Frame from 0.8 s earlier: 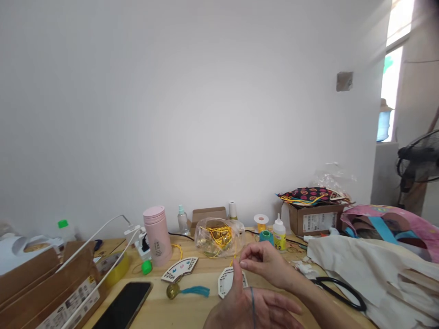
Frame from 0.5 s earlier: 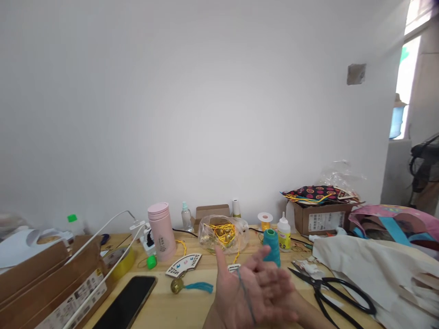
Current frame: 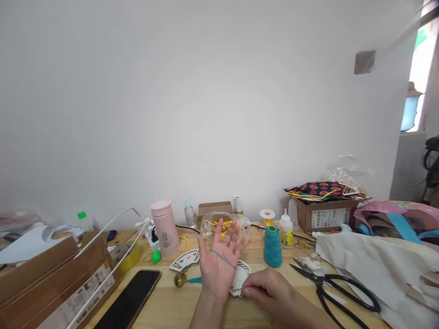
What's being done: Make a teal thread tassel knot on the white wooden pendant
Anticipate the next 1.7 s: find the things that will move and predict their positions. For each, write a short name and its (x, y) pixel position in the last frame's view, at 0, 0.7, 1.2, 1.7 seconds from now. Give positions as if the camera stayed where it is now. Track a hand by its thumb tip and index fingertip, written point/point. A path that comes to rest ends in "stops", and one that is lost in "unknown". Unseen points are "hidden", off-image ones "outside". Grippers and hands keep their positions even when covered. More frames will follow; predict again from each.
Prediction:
teal thread: (224, 259) (258, 299) (261, 312) (248, 301)
left hand: (201, 235)/(221, 219) (245, 249)/(290, 302) (271, 275)/outside (244, 248)/(241, 288)
right hand: (246, 289)/(246, 302) (256, 270)/(257, 275) (255, 262)/(255, 272) (250, 211)/(254, 222)

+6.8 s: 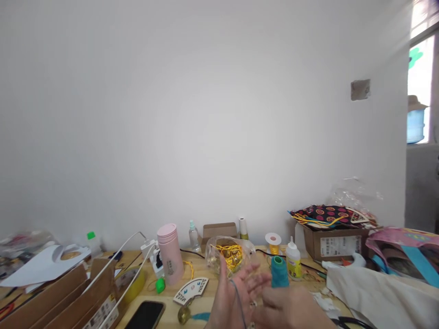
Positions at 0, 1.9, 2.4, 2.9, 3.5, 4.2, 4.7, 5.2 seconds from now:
teal thread: (239, 302) (232, 282) (245, 309) (247, 302) (232, 294) (234, 298) stops
left hand: (226, 255)/(260, 261) (216, 250)/(242, 242) (232, 269)/(276, 294) (248, 268)/(266, 265) (222, 262)/(230, 245) (224, 266)/(231, 247) (222, 265)/(227, 246) (224, 266)/(231, 246)

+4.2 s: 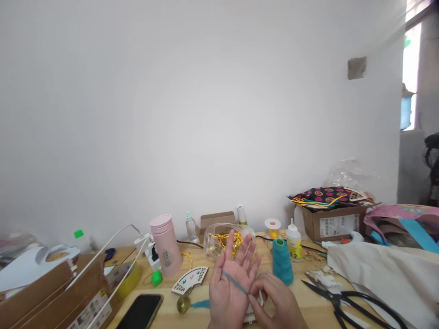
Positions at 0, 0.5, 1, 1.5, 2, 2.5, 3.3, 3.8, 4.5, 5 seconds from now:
left hand: (223, 251)/(230, 231) (220, 251)/(226, 231) (223, 251)/(230, 230) (225, 250)/(234, 230) (228, 251)/(239, 232) (225, 251)/(233, 230) (221, 251)/(233, 231) (216, 251)/(235, 233) (204, 253)/(227, 233) (205, 254)/(234, 233)
right hand: (254, 293)/(255, 301) (257, 296)/(257, 302) (256, 296)/(254, 301) (255, 295)/(253, 300) (258, 294)/(257, 302) (260, 297)/(259, 306) (256, 297)/(253, 297) (256, 291)/(254, 295) (247, 297)/(245, 296) (246, 298)/(252, 316)

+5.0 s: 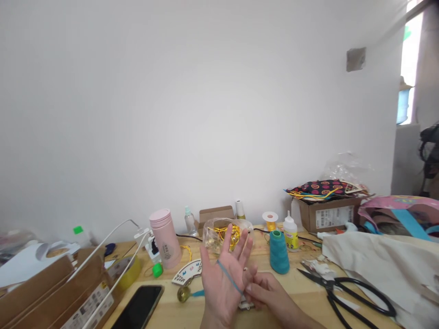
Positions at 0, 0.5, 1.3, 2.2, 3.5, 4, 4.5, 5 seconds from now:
teal thread: (230, 278) (233, 273) (241, 276) (245, 280) (247, 281) (247, 281) (246, 280) (243, 279)
left hand: (204, 245)/(231, 225) (211, 243)/(236, 226) (225, 242)/(249, 234) (228, 243)/(253, 240) (229, 242)/(254, 238) (230, 241)/(255, 239) (227, 241)/(252, 237) (224, 241)/(248, 235)
right hand: (244, 285)/(249, 302) (252, 273)/(255, 280) (250, 279)/(251, 278) (257, 298)/(247, 287) (255, 287)/(255, 292) (255, 285)/(254, 292) (254, 283)/(253, 287) (253, 289)/(254, 286)

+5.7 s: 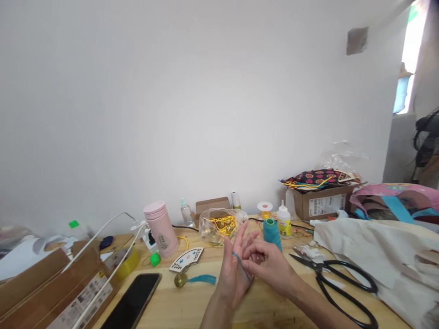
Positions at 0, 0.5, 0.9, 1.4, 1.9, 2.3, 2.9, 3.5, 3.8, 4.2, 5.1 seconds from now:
teal thread: (241, 262) (237, 262) (233, 264) (243, 263) (223, 260) (226, 261) (231, 264) (234, 263) (232, 261) (231, 262) (229, 262)
left hand: (224, 233)/(246, 223) (224, 230)/(247, 225) (216, 229)/(236, 223) (234, 237)/(255, 229) (197, 236)/(222, 216) (200, 237)/(225, 217) (208, 236)/(233, 218) (211, 236)/(234, 219) (215, 236)/(238, 221) (207, 236)/(229, 218) (203, 237)/(225, 218)
right hand: (243, 262)/(244, 264) (243, 272)/(247, 273) (241, 262)/(249, 271) (246, 248)/(248, 260) (244, 257)/(245, 262) (238, 270)/(241, 277) (244, 254)/(243, 281) (243, 254)/(249, 281) (235, 265)/(245, 276) (242, 258)/(249, 284) (233, 280)/(235, 288)

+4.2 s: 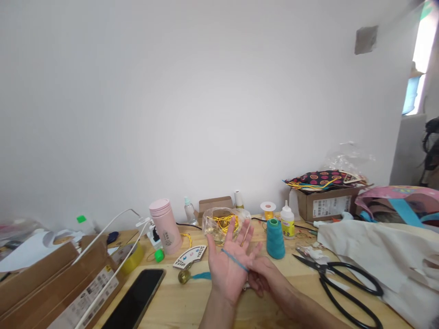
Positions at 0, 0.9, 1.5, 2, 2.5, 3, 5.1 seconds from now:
teal thread: (235, 260) (232, 260) (231, 260) (226, 256) (225, 262) (217, 261) (243, 279)
left hand: (211, 234)/(233, 217) (207, 234)/(229, 216) (207, 232)/(232, 215) (203, 231)/(226, 214) (206, 231)/(228, 221) (211, 230)/(210, 250) (232, 236)/(270, 246)
right hand: (246, 256)/(253, 282) (237, 278)/(239, 285) (254, 252)/(252, 266) (254, 261)/(252, 265) (254, 266)/(245, 247) (265, 215)/(262, 218) unknown

